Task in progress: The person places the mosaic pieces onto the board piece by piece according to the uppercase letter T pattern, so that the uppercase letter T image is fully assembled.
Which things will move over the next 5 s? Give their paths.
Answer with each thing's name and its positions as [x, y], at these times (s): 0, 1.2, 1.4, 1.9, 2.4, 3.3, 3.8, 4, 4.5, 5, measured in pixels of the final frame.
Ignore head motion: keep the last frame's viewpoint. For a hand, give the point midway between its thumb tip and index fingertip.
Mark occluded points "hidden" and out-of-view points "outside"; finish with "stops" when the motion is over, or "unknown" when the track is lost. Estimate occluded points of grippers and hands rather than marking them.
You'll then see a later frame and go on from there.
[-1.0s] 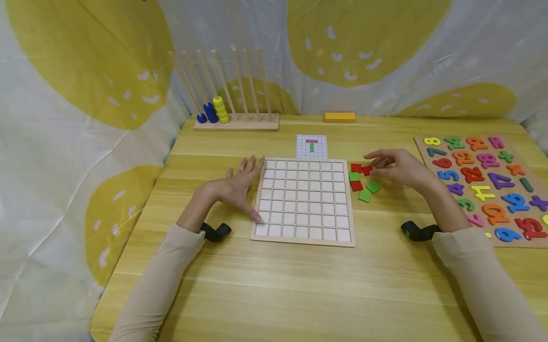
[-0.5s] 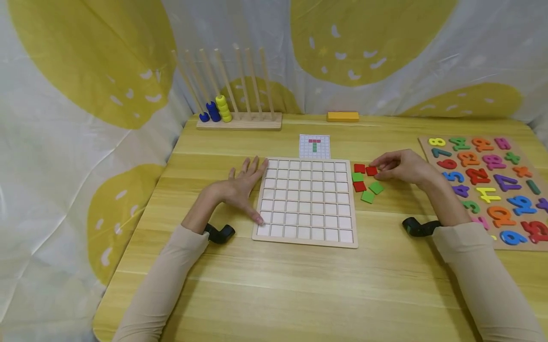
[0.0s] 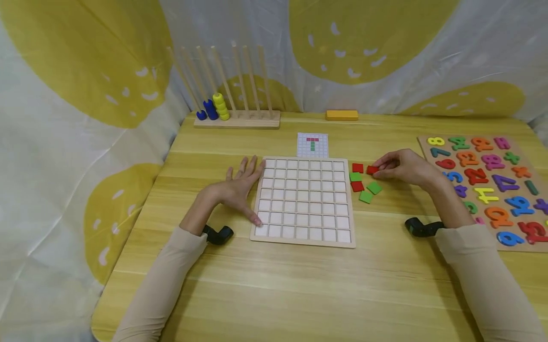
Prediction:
red square tile: [372, 170] [340, 168] [335, 168] [329, 170] [322, 171] [317, 173] stops
right hand: [369, 171] [336, 170] [333, 171] [325, 172] [318, 172] [313, 174] [309, 175] [313, 171] [359, 165] [355, 168]

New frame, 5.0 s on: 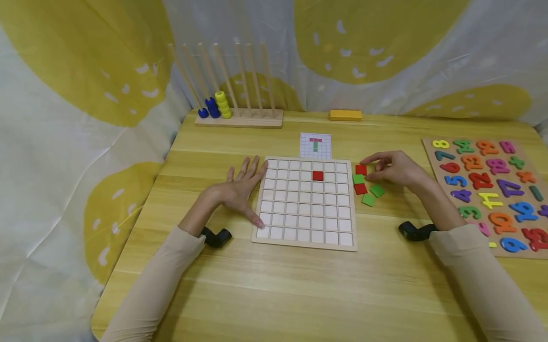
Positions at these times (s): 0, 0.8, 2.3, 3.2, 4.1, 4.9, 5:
red square tile: [360, 170] [363, 169] [310, 174] stops
right hand: [359, 170] [360, 170] [307, 177] [302, 178] [353, 182] [359, 190] [358, 191]

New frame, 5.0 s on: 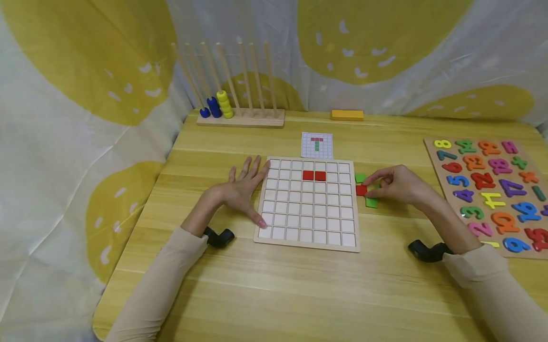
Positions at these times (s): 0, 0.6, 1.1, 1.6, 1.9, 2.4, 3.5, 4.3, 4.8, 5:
red square tile: [361, 190] [361, 191] [363, 189] [366, 186] [349, 177] [309, 172] [296, 174] stops
right hand: [359, 190] [359, 193] [360, 191] [363, 188] [347, 180] [307, 174] [294, 177] [298, 170] [355, 174] [363, 177]

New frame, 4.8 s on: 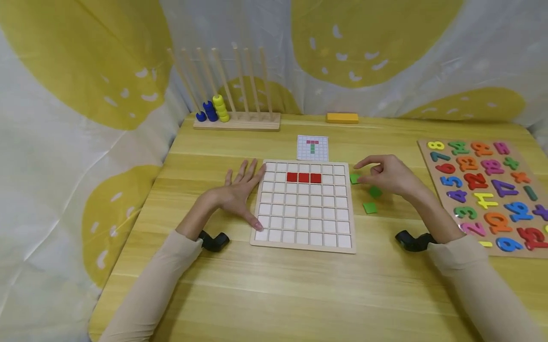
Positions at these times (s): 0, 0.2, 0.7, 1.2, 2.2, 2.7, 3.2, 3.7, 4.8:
green square tile: [355, 178] [355, 178] [355, 178] [360, 181] [322, 186] [308, 187] [304, 187] stops
right hand: [350, 176] [358, 179] [353, 180] [358, 183] [320, 189] [307, 191] [303, 191] [301, 190] [346, 181]

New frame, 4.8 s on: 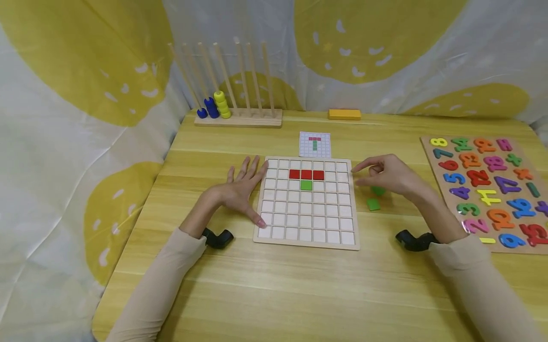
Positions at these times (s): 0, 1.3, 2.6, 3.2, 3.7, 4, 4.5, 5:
green square tile: [378, 191] [381, 190] [310, 196] stops
right hand: [349, 178] [378, 190] [308, 199] [305, 200] [303, 200] [304, 200] [313, 195] [363, 201]

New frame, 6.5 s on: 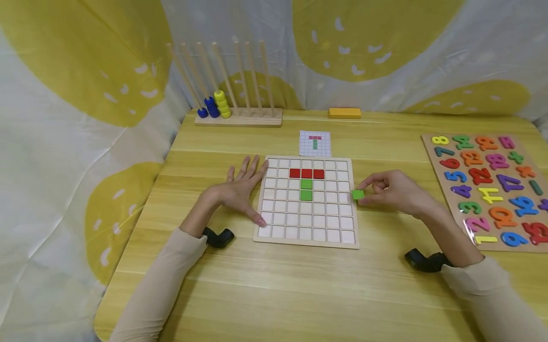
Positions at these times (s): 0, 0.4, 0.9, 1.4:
green square tile: [358, 195] [322, 202] [307, 205] [305, 206]
right hand: [353, 197] [318, 206] [303, 209] [301, 211]

